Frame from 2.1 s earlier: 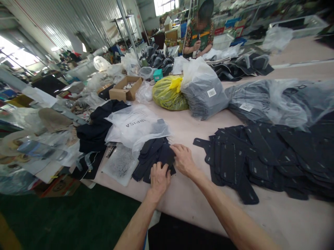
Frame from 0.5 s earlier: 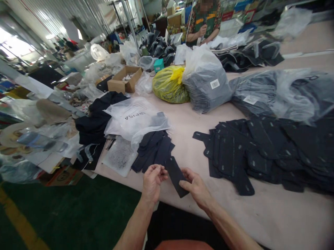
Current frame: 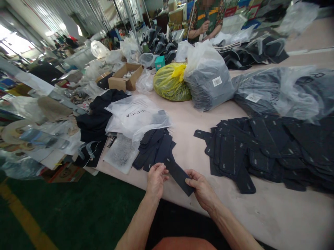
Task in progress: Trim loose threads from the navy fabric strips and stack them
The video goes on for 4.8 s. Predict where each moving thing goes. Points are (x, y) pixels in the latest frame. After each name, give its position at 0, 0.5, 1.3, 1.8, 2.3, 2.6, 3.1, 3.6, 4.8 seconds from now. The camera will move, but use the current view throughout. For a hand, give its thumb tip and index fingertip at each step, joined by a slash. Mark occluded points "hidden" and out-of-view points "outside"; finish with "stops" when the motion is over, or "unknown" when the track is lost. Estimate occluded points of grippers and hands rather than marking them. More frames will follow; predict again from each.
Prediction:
navy fabric strip: (180, 176) (174, 180) (181, 178) (205, 157) (244, 135) stops
navy fabric strip: hidden hidden hidden hidden hidden hidden (162, 147) (176, 148) (171, 151)
left hand: (164, 165)/(161, 165) (168, 166)/(166, 170) (163, 171)/(162, 180) (147, 176)/(148, 178) (127, 193)/(132, 186) (157, 165)/(155, 158) (161, 163)/(156, 158) (169, 168)/(173, 165) (170, 168)/(165, 160)
right hand: (185, 180)/(183, 176) (184, 183)/(183, 178) (187, 181)/(186, 182) (205, 164)/(206, 167) (175, 160)/(173, 158) (169, 159)/(167, 155) (168, 156)/(168, 156) (172, 156)/(171, 158) (177, 160)/(175, 161)

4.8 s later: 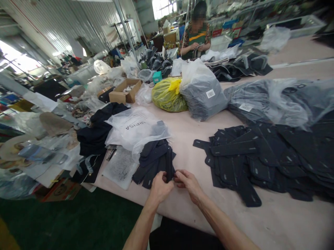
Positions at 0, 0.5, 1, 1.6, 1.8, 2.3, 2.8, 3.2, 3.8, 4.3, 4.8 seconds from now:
navy fabric strip: (171, 165) (182, 174) (215, 168) stops
navy fabric strip: hidden (169, 171) (185, 162) (186, 176) (188, 177) (197, 177) (195, 193) (202, 204) (204, 206) (205, 209) (212, 204)
navy fabric strip: hidden (169, 171) (184, 162) (184, 172) (187, 173) (180, 175) (181, 172) stops
left hand: (171, 181)/(166, 172) (174, 182)/(173, 179) (198, 170)/(199, 168) (182, 171)/(184, 175) (184, 175)/(185, 177) (173, 172)/(174, 174) (185, 167)/(184, 174) (187, 175)/(185, 179) (189, 184)/(194, 185) (187, 187)/(192, 191) (150, 174)/(150, 175)
right hand: (178, 172)/(176, 173) (182, 175)/(179, 176) (189, 174)/(186, 172) (186, 174)/(183, 176) (186, 176)/(182, 182) (195, 177)/(191, 180) (192, 192)/(189, 192) (196, 191)/(190, 185) (195, 193)/(193, 190) (194, 196)/(193, 197) (201, 188)/(197, 181)

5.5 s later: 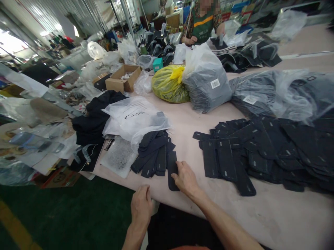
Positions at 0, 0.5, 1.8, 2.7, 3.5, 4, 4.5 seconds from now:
navy fabric strip: (173, 171) (175, 172) (187, 166) (183, 168) (188, 186) (208, 210) (208, 206)
left hand: (147, 191)/(150, 188) (174, 175)/(172, 180) (181, 181)/(186, 179) (160, 169)/(161, 168) (169, 162)/(166, 170) (188, 176)/(184, 183) (186, 182)/(190, 179)
right hand: (175, 173)/(175, 165) (182, 171)/(178, 163) (189, 181)/(187, 185) (192, 184)/(191, 188) (202, 205)/(199, 205) (198, 190)/(190, 185) (193, 188)/(189, 185)

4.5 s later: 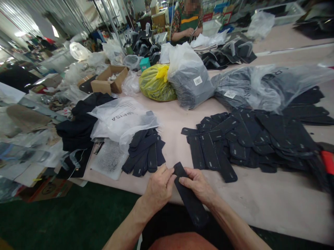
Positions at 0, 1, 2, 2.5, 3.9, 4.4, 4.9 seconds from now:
navy fabric strip: (190, 194) (208, 157) stops
navy fabric strip: (152, 157) (152, 157) (155, 158) (170, 172) (230, 142) stops
navy fabric strip: hidden hidden hidden hidden (165, 158) (176, 182) (185, 191)
left hand: (173, 176)/(177, 172) (140, 174)/(142, 176) (151, 165)/(153, 164) (157, 154)/(158, 161) (157, 163)/(160, 169) (167, 167)/(165, 174) (168, 172)/(173, 169)

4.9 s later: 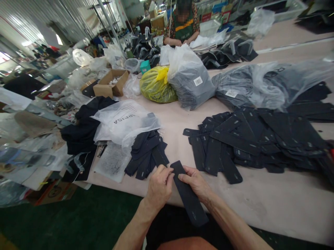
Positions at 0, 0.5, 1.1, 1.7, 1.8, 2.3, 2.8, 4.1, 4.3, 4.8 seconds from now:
navy fabric strip: (188, 194) (190, 198) (187, 198) (189, 205) (189, 205) (201, 190) (221, 161) hidden hidden hidden
navy fabric strip: hidden hidden hidden hidden hidden hidden hidden (139, 160) (144, 158) (159, 158)
left hand: (171, 174)/(175, 171) (170, 175)/(175, 176) (169, 174)/(174, 173) (170, 181)/(173, 184) (170, 181)/(173, 185) (141, 176)/(141, 174) (157, 169)/(156, 169) (150, 162)/(146, 152) (152, 157)/(150, 154) (153, 151)/(154, 161)
right hand: (178, 177)/(176, 175) (177, 181)/(176, 182) (174, 179)/(173, 176) (175, 184)/(175, 186) (175, 185)/(175, 186) (192, 171)/(189, 164) (177, 162)/(176, 163) (216, 150)/(223, 141) (201, 160)/(203, 152) (171, 172)/(169, 170)

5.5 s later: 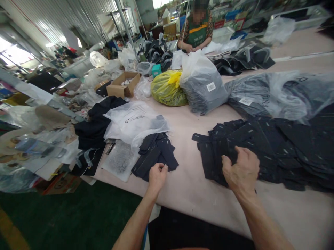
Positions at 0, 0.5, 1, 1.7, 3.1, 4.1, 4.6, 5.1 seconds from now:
navy fabric strip: (168, 155) (168, 152) (178, 160) (195, 192) (202, 205) (230, 171) stops
navy fabric strip: hidden hidden hidden (173, 156) (173, 156) (175, 161) (183, 159) (191, 157)
left hand: (167, 166)/(165, 166) (170, 163)/(171, 164) (176, 163)/(176, 165) (180, 165)/(177, 172) (177, 172)/(180, 177) (169, 166)/(172, 164) (180, 174)/(182, 177) (147, 167)/(141, 165)
right hand: (220, 156)/(226, 149) (175, 165)/(177, 162) (188, 168)/(185, 173) (191, 181)/(188, 179) (187, 186)/(192, 190) (180, 166)/(180, 162) (184, 166)/(186, 159) (196, 163)/(199, 163)

